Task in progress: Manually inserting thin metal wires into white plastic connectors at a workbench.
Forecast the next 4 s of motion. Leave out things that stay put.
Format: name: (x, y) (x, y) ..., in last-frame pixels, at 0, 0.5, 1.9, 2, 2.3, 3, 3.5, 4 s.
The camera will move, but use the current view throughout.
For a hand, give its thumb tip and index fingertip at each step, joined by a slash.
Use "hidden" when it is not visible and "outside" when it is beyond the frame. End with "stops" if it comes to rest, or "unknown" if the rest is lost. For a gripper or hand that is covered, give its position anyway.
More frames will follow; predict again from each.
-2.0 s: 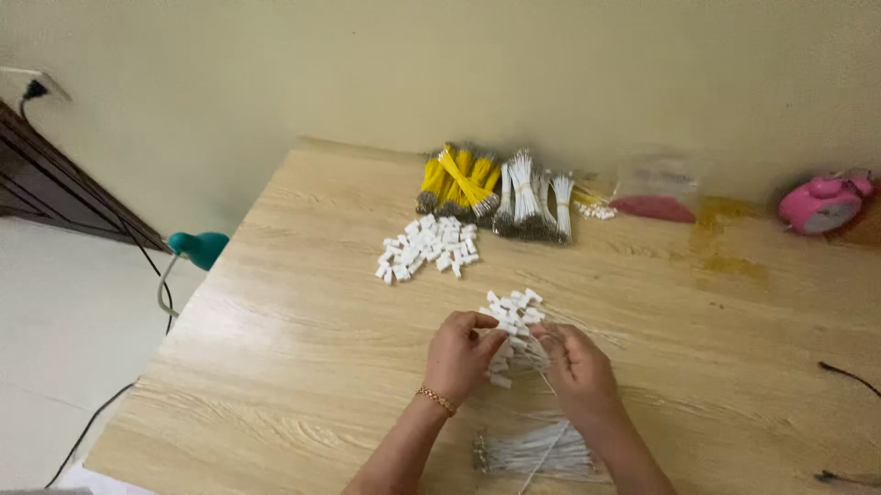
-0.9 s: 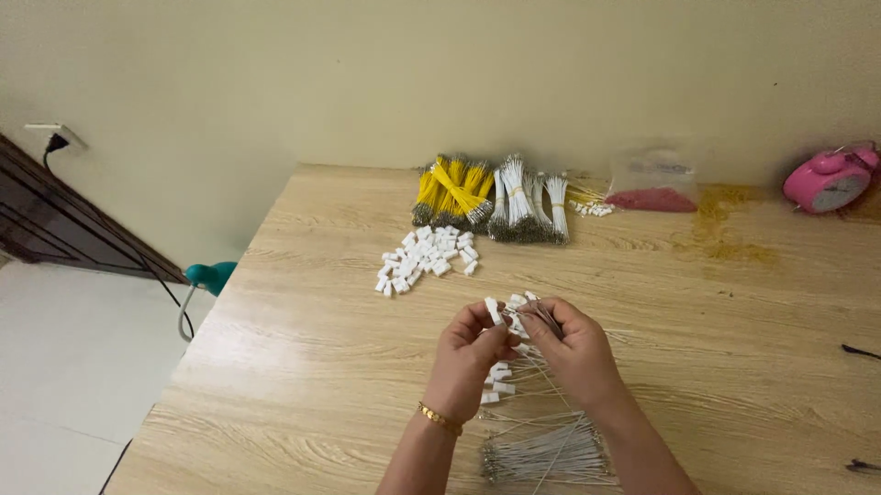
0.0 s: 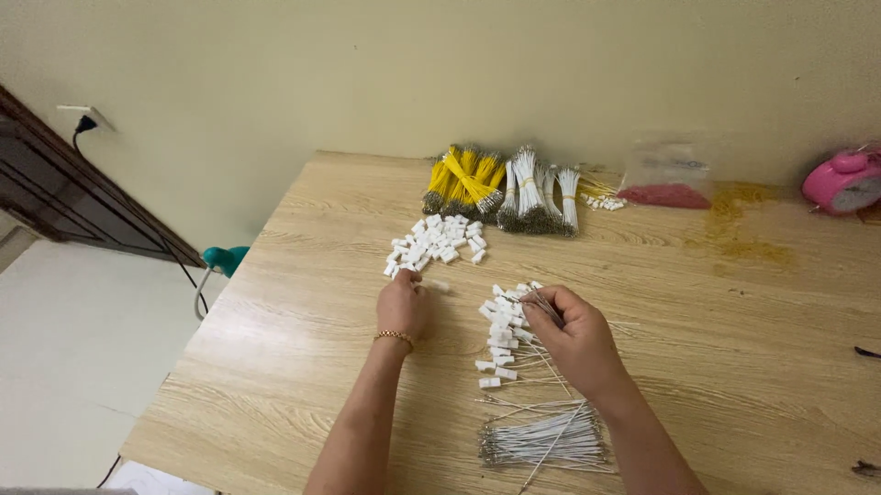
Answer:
small bunch of thin white wires: (548, 309) (546, 309) (554, 311) (552, 310) (547, 311) (538, 312) (532, 307) (552, 291)
white plastic connector: (439, 286) (460, 290) stops
left hand: (418, 285)/(416, 279) (504, 305)/(513, 297) (489, 300)/(498, 285) (484, 300)/(493, 286) (485, 299)/(494, 290) (495, 302)/(497, 296) (481, 258)/(465, 248) (475, 262)/(477, 257)
right hand: (527, 311)/(523, 305) (526, 310)/(522, 301) (533, 311)/(533, 304) (530, 311)/(533, 307) (524, 313)/(531, 311) (522, 311)/(529, 308) (524, 312)/(520, 309) (539, 294)/(536, 292)

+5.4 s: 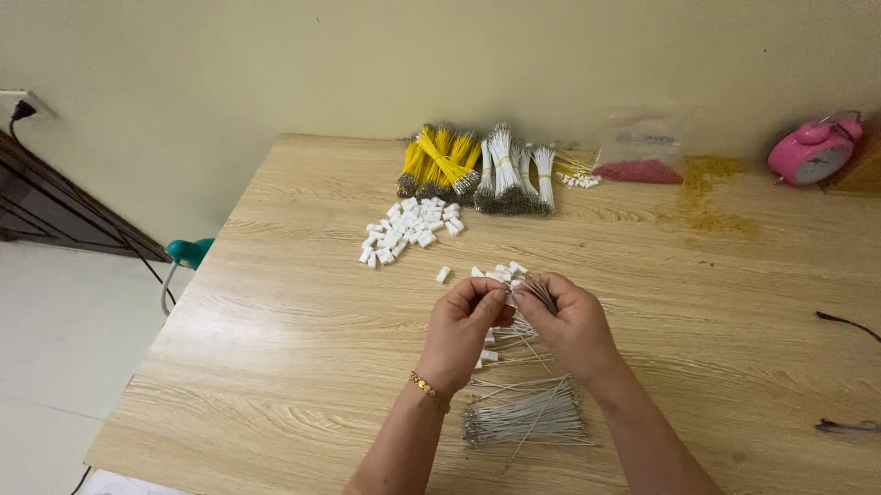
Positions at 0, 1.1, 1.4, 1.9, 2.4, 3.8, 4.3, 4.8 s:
left hand: (498, 293)/(504, 296) (488, 293)/(491, 288) (492, 295)/(494, 288) (487, 268)/(492, 258) (465, 228)/(458, 218) (452, 274)/(446, 269) (479, 278)/(481, 261) (482, 284)/(481, 274)
right hand: (519, 297)/(518, 299) (519, 301)/(526, 304) (514, 301)/(519, 297) (516, 298)/(514, 304) (529, 283)/(527, 263) (518, 308)/(517, 301) (518, 306)/(521, 297) (518, 310)/(524, 297)

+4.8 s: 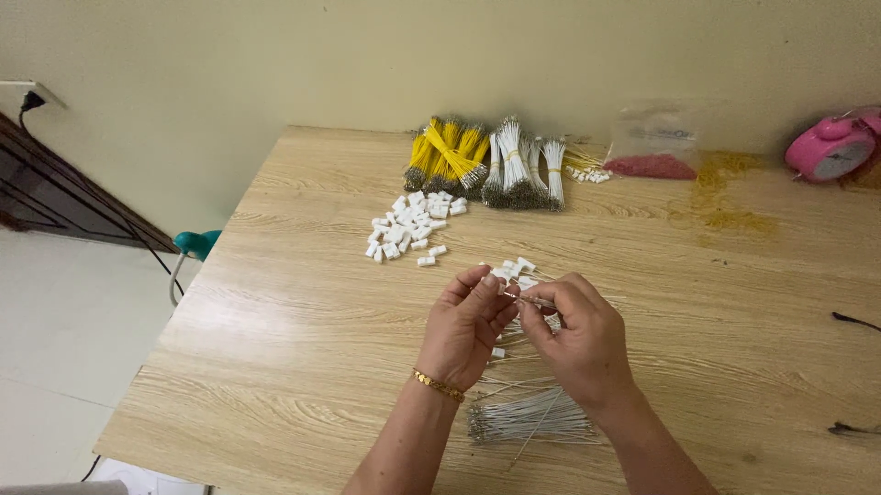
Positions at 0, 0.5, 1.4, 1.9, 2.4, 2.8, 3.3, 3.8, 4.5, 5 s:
white plastic connector: (496, 282) (496, 288) (504, 291) (511, 293) hidden hidden hidden hidden hidden hidden
white plastic connector: (425, 261) (425, 261) (425, 261) (425, 261) (462, 275) (496, 287) (503, 297) stops
left hand: (487, 280)/(486, 270) (493, 287)/(489, 280) (483, 283)/(491, 281) (494, 282)/(497, 282) (428, 261)/(422, 254) (488, 291)/(493, 283) (496, 295)/(501, 298) (499, 295)/(502, 296) stops
right hand: (524, 308)/(530, 294) (520, 308)/(527, 300) (522, 310)/(526, 298) (526, 305)/(531, 295) (526, 289)/(529, 281) (519, 306)/(518, 307) (518, 309)/(518, 305) (530, 298)/(528, 294) (528, 303)/(528, 301) (526, 306)/(526, 304)

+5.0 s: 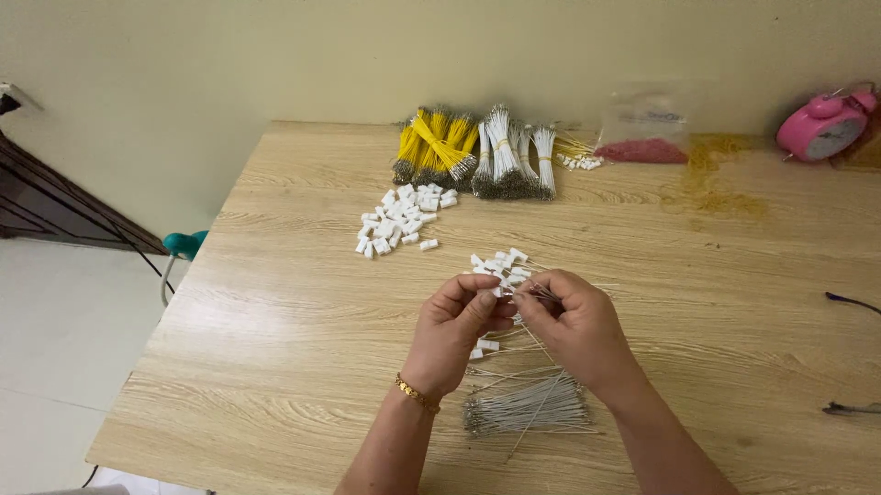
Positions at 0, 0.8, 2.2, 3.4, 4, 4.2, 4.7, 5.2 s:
white plastic connector: (428, 243) (428, 243) (502, 296) (505, 299) hidden hidden hidden hidden
white plastic connector: hidden hidden hidden hidden hidden hidden (489, 278) (506, 292)
left hand: (487, 293)/(495, 285) (496, 290)/(503, 285) (491, 299)/(498, 301) (494, 301)/(500, 295) (421, 244)/(420, 228) (413, 250)/(415, 236) (487, 287)/(493, 270) (499, 293)/(505, 294)
right hand: (520, 301)/(520, 298) (513, 297)/(519, 301) (519, 305)/(516, 300) (516, 305)/(519, 303) (521, 291)/(515, 281) (534, 281)/(525, 259) (521, 300)/(522, 300) (521, 303)/(517, 303)

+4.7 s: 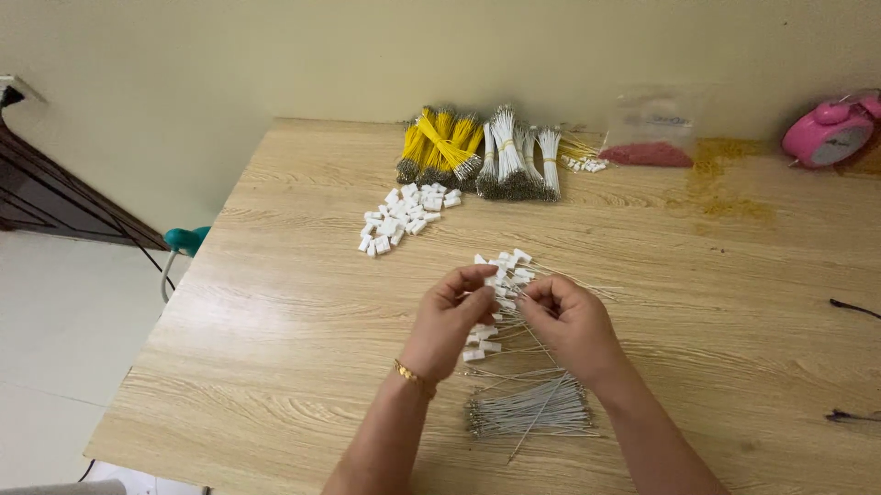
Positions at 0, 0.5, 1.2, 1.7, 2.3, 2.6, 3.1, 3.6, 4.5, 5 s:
small bunch of thin white wires: (538, 301) (536, 310) (541, 312) (540, 307) (534, 292) (537, 289) (529, 313) (536, 313) (528, 319) (523, 317)
white plastic connector: (491, 282) (508, 296) (499, 296) (505, 297) hidden hidden hidden hidden hidden hidden
left hand: (489, 290)/(495, 274) (501, 297)/(507, 298) (482, 291)/(490, 285) (488, 292)/(496, 288) (430, 250)/(414, 226) (434, 248)/(422, 222) (436, 276)/(432, 265) (444, 277)/(436, 270) (473, 285)/(480, 290) (484, 293)/(487, 296)
right hand: (522, 304)/(524, 304) (523, 307)/(518, 307) (519, 313)/(520, 306) (523, 308)/(527, 305) (527, 293)/(521, 286) (527, 291)/(533, 282) (508, 317)/(504, 311) (517, 317)/(511, 306) (519, 321)/(522, 314) (513, 320)/(516, 309)

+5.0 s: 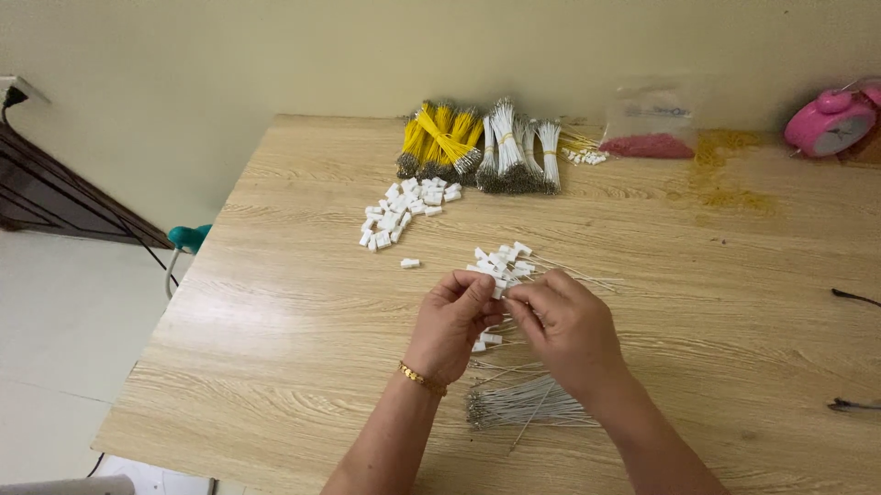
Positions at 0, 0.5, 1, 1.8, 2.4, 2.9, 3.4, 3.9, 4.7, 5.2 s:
small bunch of metal-tipped white wires: hidden hidden hidden (516, 366) (543, 340) (563, 298) (541, 314) (542, 317) (545, 313) (534, 322)
large bundle of loose white wires: (527, 404) (527, 404) (527, 404) (527, 404) (534, 409) (527, 417) stops
white plastic connector: (410, 263) (410, 263) (412, 263) (415, 264) (411, 272) (411, 272) (455, 288) (510, 309) (492, 311) (496, 314)
left hand: (482, 280)/(485, 283) (489, 276)/(491, 284) (415, 265)/(408, 243) (406, 271)/(407, 260) (506, 393)/(498, 370) (505, 421)/(511, 409) (424, 281)/(420, 276) (504, 314)/(510, 307) (495, 315)/(498, 298) (493, 316)/(502, 305)
right hand: (510, 306)/(514, 295) (514, 301)/(521, 292) (521, 379)/(519, 371) (527, 371)/(534, 372) (534, 345)/(532, 354) (560, 309)/(561, 313) (532, 317)/(531, 324) (527, 320)/(526, 322) (527, 319)/(523, 315) (521, 330)/(522, 316)

